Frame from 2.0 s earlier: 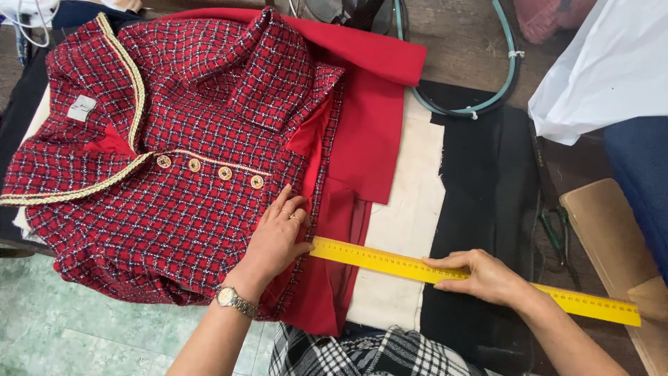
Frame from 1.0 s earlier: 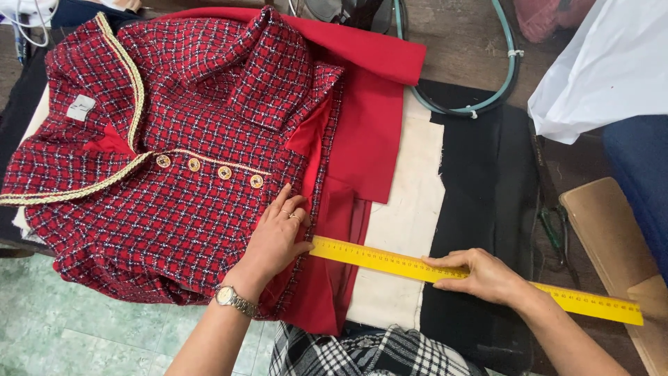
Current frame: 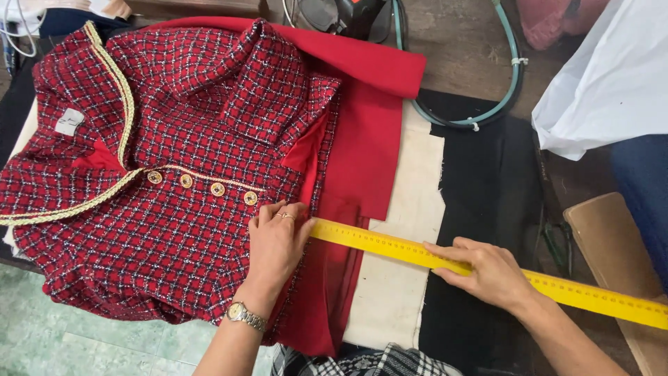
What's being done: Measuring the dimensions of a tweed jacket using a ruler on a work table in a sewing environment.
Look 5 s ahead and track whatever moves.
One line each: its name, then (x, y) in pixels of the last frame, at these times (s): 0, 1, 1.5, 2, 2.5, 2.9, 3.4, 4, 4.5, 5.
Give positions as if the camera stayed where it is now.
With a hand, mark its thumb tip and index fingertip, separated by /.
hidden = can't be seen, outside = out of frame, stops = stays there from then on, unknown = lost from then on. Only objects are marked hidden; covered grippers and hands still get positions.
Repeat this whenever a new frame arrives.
yellow ruler: (491, 272) (491, 263) (487, 271) (500, 275) (493, 272) (492, 273) (492, 271) (505, 240) (495, 236) (494, 227)
red plaid tweed jacket with gold trim: (172, 181) (183, 174) (189, 172) stops
left hand: (316, 224)/(303, 211) (320, 214)/(314, 193) (326, 217)/(314, 193) (381, 223)/(372, 198) (362, 205)/(371, 181) (387, 216)/(381, 173) (347, 193)/(353, 174) (343, 181)/(341, 185) (312, 187)/(316, 176) (324, 194)/(316, 178)
right hand: (439, 269)/(426, 242) (447, 260)/(439, 242) (440, 268)/(432, 249) (441, 268)/(434, 250) (442, 269)/(436, 251) (443, 268)/(437, 250) (445, 268)/(437, 249) (456, 237)/(447, 220) (453, 237)/(442, 219) (450, 231)/(442, 213)

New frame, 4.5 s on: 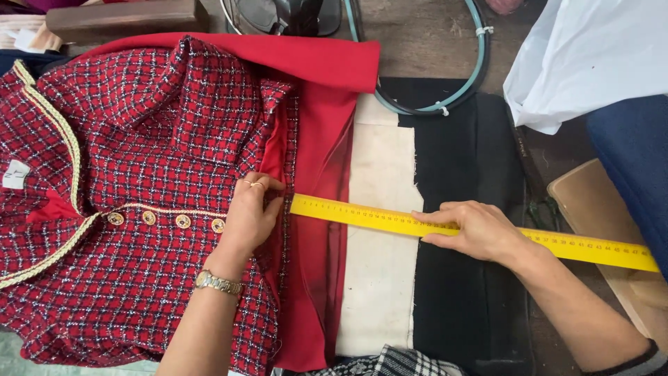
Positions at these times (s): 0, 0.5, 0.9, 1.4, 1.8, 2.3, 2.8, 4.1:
yellow ruler: (472, 231) (470, 220) (464, 215) (457, 213) (456, 216) (447, 235) (460, 224) (460, 235)
red plaid tweed jacket with gold trim: (144, 214) (147, 212) (147, 211) (143, 213) (135, 216) (129, 221) (126, 221) (91, 225)
left hand: (280, 203)/(282, 192) (294, 208)/(282, 193) (295, 208)/(282, 193) (296, 209)/(283, 192) (292, 206)/(284, 192) (282, 204)/(283, 191) (278, 199)/(281, 189) (189, 217)/(192, 196)
right hand: (430, 238)/(417, 218) (426, 231)/(417, 211) (425, 227)/(414, 211) (423, 228)/(413, 208) (423, 230)/(413, 209) (425, 230)/(419, 205) (448, 213)/(463, 190) (451, 220)/(475, 202)

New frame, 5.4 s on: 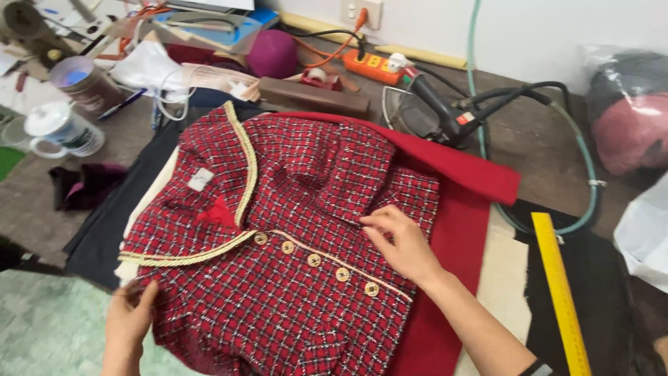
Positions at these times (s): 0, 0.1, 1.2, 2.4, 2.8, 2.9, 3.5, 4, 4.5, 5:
red plaid tweed jacket with gold trim: (284, 247) (284, 247) (329, 256) (407, 174) (381, 233) (361, 230) (365, 240) (365, 240) stops
left hand: (156, 283)/(139, 282) (157, 291)/(148, 296) (183, 184)/(223, 131) unknown
right hand: (366, 230)/(359, 221) (337, 238)/(328, 231) (382, 258)/(368, 264) outside outside (659, 89)/(634, 81) (497, 327)/(487, 310) (467, 370)/(479, 321) (496, 370)/(497, 336) (480, 373)/(497, 334)

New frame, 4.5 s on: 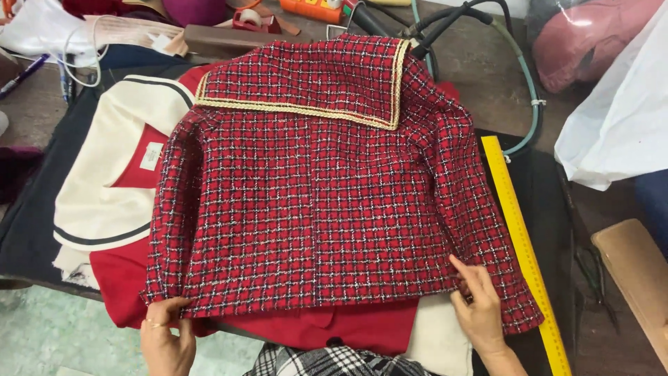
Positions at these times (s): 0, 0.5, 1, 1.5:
left hand: (181, 319)/(187, 302) (194, 309)/(177, 295) stops
right hand: (456, 287)/(454, 257) (442, 293)/(454, 255) (445, 290)/(443, 256) (461, 290)/(449, 255)

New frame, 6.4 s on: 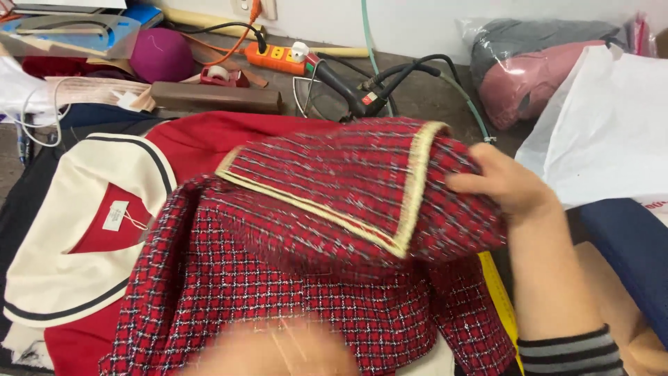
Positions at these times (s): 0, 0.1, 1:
red plaid tweed jacket with gold trim: (324, 256) (331, 264) (387, 272)
left hand: (322, 350)/(327, 314) (266, 273)/(275, 248) (403, 330)/(420, 312)
right hand: (434, 187)/(434, 192) (473, 194)/(448, 189) (402, 268)/(395, 255)

